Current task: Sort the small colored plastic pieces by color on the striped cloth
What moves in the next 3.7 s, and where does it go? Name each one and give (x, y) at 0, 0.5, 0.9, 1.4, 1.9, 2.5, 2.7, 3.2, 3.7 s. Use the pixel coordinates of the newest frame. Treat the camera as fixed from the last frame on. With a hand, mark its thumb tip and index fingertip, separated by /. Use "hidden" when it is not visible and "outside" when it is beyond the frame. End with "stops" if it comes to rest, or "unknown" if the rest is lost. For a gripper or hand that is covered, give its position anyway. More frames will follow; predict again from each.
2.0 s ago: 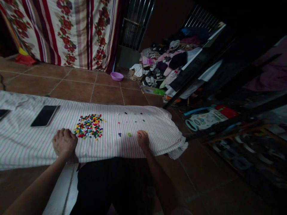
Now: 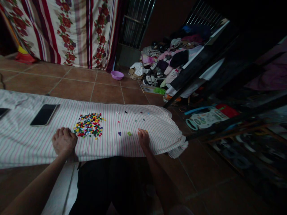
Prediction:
right hand: (140, 132)/(137, 130) (140, 129)/(137, 126) (118, 121)/(115, 120) (103, 121)/(99, 120) (99, 121)/(96, 121) (99, 121)/(96, 121) (99, 121)/(96, 121) (98, 121)/(96, 122) (96, 121)/(93, 121)

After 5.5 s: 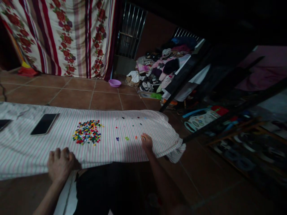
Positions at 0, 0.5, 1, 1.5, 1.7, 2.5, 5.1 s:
right hand: (143, 138)/(140, 137) (142, 137)/(140, 136) (142, 137)/(140, 136) (141, 132)/(139, 131) (132, 127)/(130, 126) (102, 126)/(99, 126) (150, 135)/(147, 134)

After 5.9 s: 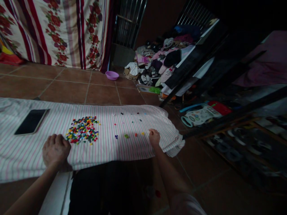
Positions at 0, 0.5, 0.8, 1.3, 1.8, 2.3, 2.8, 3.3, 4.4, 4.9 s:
small dark green plastic piece: hidden hidden hidden hidden hidden hidden hidden (96, 125) (133, 122) (132, 122)
right hand: (151, 133)/(148, 132) (151, 132)/(148, 130) (151, 131)/(148, 130) (137, 123)/(135, 121) (100, 128)/(97, 128) (94, 131)/(91, 131) (93, 130)/(90, 129) (98, 126)/(96, 126) (135, 123)/(132, 121) (134, 123)/(131, 122)

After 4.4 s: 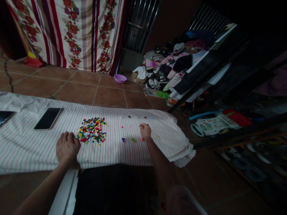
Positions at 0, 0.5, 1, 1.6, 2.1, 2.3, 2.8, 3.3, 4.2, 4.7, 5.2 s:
right hand: (142, 127)/(139, 125) (141, 128)/(138, 126) (142, 128)/(139, 126) (135, 124)/(132, 122) (116, 126)/(112, 125) (109, 129)/(105, 128) (101, 133)/(98, 133) (102, 131)/(99, 131) (101, 128)/(97, 127) (101, 128)/(99, 128) (109, 127)/(108, 126)

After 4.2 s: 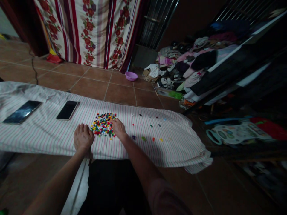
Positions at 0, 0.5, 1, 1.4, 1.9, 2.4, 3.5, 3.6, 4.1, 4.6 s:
small pink plastic piece: hidden hidden (119, 122) (140, 122) (142, 125) (141, 125) hidden hidden (141, 125) (141, 125)
right hand: (113, 124)/(109, 122) (113, 124)/(111, 124) (120, 123)/(119, 123) (141, 123)/(139, 122) (143, 127)/(142, 126) (142, 127)/(139, 124) (144, 125)/(141, 123) (143, 124)/(140, 123) (123, 126)/(120, 126) (113, 130)/(111, 130)

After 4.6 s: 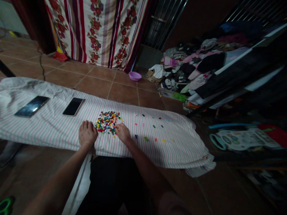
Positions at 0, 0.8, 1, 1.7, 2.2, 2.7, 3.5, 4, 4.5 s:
small purple plastic piece: hidden hidden hidden (127, 129) (136, 134) stops
right hand: (116, 129)/(114, 128) (115, 128)/(113, 127) (115, 127)/(114, 126) (129, 131)/(126, 128) (138, 136)/(135, 133) (137, 136)/(135, 134) (135, 136)/(134, 135) stops

